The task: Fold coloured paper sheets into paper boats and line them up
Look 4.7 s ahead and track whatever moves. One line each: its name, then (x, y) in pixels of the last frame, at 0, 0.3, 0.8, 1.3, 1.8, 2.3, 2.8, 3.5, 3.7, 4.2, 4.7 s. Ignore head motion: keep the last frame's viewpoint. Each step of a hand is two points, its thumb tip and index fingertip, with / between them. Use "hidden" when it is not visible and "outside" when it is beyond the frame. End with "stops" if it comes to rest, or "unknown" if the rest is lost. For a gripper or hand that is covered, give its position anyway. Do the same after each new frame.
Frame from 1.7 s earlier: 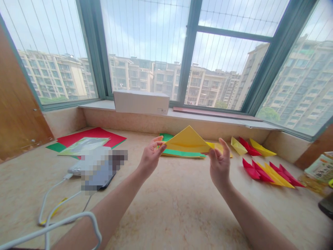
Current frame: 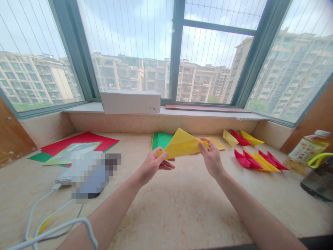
yellow paper being folded into a boat: (181, 144) (179, 143) (177, 143) (177, 144) (179, 148) (180, 150) (178, 146) (165, 146) (171, 145) (173, 149) (181, 159)
left hand: (169, 152)/(167, 155) (168, 150)/(165, 152) (164, 149)/(166, 148) (165, 155)/(164, 143) (163, 158)/(165, 150) (167, 161)/(169, 154) (168, 158)/(170, 153) (177, 159)/(178, 160) (174, 158)/(175, 157) (176, 157)/(172, 154) (178, 160)/(175, 161)
right hand: (199, 143)/(200, 138) (199, 143)/(196, 138) (194, 149)/(193, 138) (196, 150)/(192, 139) (196, 150)/(189, 142) (198, 150)/(190, 145) (193, 153)/(190, 149) (178, 167)/(170, 158) (187, 155)/(183, 148) (184, 155)/(182, 161) (189, 154)/(179, 163)

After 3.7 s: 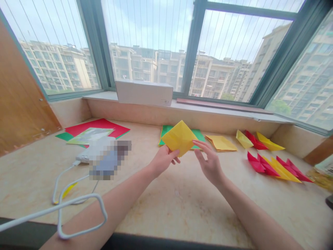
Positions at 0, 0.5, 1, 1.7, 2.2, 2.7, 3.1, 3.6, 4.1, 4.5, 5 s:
yellow paper being folded into a boat: (180, 138) (182, 142) (190, 153) (188, 155) (191, 164) (193, 166) (192, 162) (189, 162) (189, 162) (191, 162) (191, 169)
left hand: (182, 151)/(182, 151) (184, 151)/(180, 147) (186, 154)/(183, 154) (182, 148)/(179, 147) (188, 158)/(187, 150) (183, 155)/(188, 145) (183, 154)/(185, 145) (180, 152)/(183, 148) (180, 150)/(182, 143) (181, 152)/(184, 154) (188, 160)/(184, 165)
right hand: (196, 150)/(192, 142) (193, 149)/(190, 155) (199, 149)/(187, 157) (204, 147)/(202, 164) (194, 150)/(191, 155) (197, 148)/(190, 152) (198, 148)/(191, 149) (195, 151)/(189, 154) (194, 153)/(190, 154) (193, 153)/(190, 155) (190, 155)/(189, 152)

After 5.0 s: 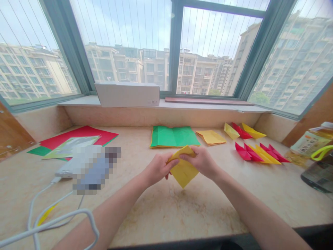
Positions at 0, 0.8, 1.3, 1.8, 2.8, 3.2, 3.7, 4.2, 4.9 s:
yellow paper being folded into a boat: (184, 168) (171, 142) (172, 144) (174, 145) (176, 147) (181, 146) (181, 155) (177, 159) (170, 150)
left hand: (179, 160)/(176, 165) (174, 151)/(174, 142) (172, 151)/(171, 139) (171, 152)/(167, 135) (164, 146)/(164, 145) (170, 151)/(169, 154) (178, 155)/(177, 153) (173, 149)/(173, 145) (160, 140)/(155, 131)
right hand: (182, 154)/(181, 152) (184, 154)/(177, 148) (185, 157)/(178, 152) (191, 149)/(183, 148) (192, 149)/(186, 145) (194, 140)/(193, 140) (188, 146)/(191, 141) (187, 144)/(181, 142) (177, 157)/(173, 161)

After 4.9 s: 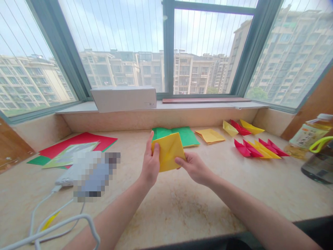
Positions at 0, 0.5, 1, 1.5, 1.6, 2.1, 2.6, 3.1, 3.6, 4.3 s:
yellow paper being folded into a boat: (169, 151) (174, 162) (174, 162) (180, 154) (182, 153) (187, 157) (179, 151) (180, 150) (175, 153) (176, 151)
left hand: (158, 142)/(153, 133) (174, 151)/(181, 149) (172, 153)/(177, 148) (173, 152)/(175, 148) (176, 154)/(177, 150) (178, 159)/(179, 169) (174, 152)/(173, 162) (173, 155)/(173, 144) (183, 167)/(183, 147) (174, 154)/(177, 144)
right hand: (175, 159)/(172, 163) (175, 162)/(173, 159) (178, 156)/(172, 159) (181, 153)/(185, 137) (183, 151)/(185, 136) (186, 146)/(185, 150) (187, 144)/(181, 143) (178, 154)/(174, 161) (176, 162)/(173, 149) (185, 154)/(179, 145)

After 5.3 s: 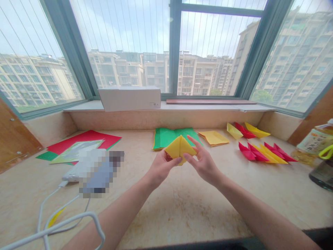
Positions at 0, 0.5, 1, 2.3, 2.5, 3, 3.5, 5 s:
yellow paper being folded into a boat: (180, 149) (181, 147) (183, 153) (190, 158) (191, 154) (189, 154) (183, 151) (179, 164)
left hand: (185, 158)/(184, 150) (184, 155)/(186, 156) (185, 159)/(189, 168) (187, 163)/(188, 177) (185, 158)/(187, 173) (182, 157)/(185, 173) (177, 153)/(180, 168) (181, 159)/(179, 160)
right hand: (186, 154)/(186, 137) (186, 151)/(184, 145) (189, 149)/(184, 155) (195, 145)/(185, 147) (198, 142)/(187, 142) (196, 146)/(185, 152) (191, 151)/(190, 166) (182, 159)/(180, 163)

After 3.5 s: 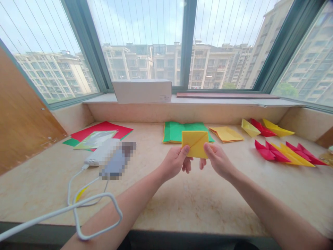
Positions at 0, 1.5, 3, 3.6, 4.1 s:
yellow paper being folded into a boat: (195, 144) (190, 156) (199, 148) (199, 144) (198, 141)
left hand: (189, 145)/(191, 161) (192, 151)/(190, 152) (197, 160)/(182, 145) (190, 151)/(184, 143) (189, 150)/(189, 146)
right hand: (204, 144)/(201, 159) (193, 152)/(191, 155) (220, 140)/(211, 137) (227, 139)/(217, 132) (204, 145)/(213, 130)

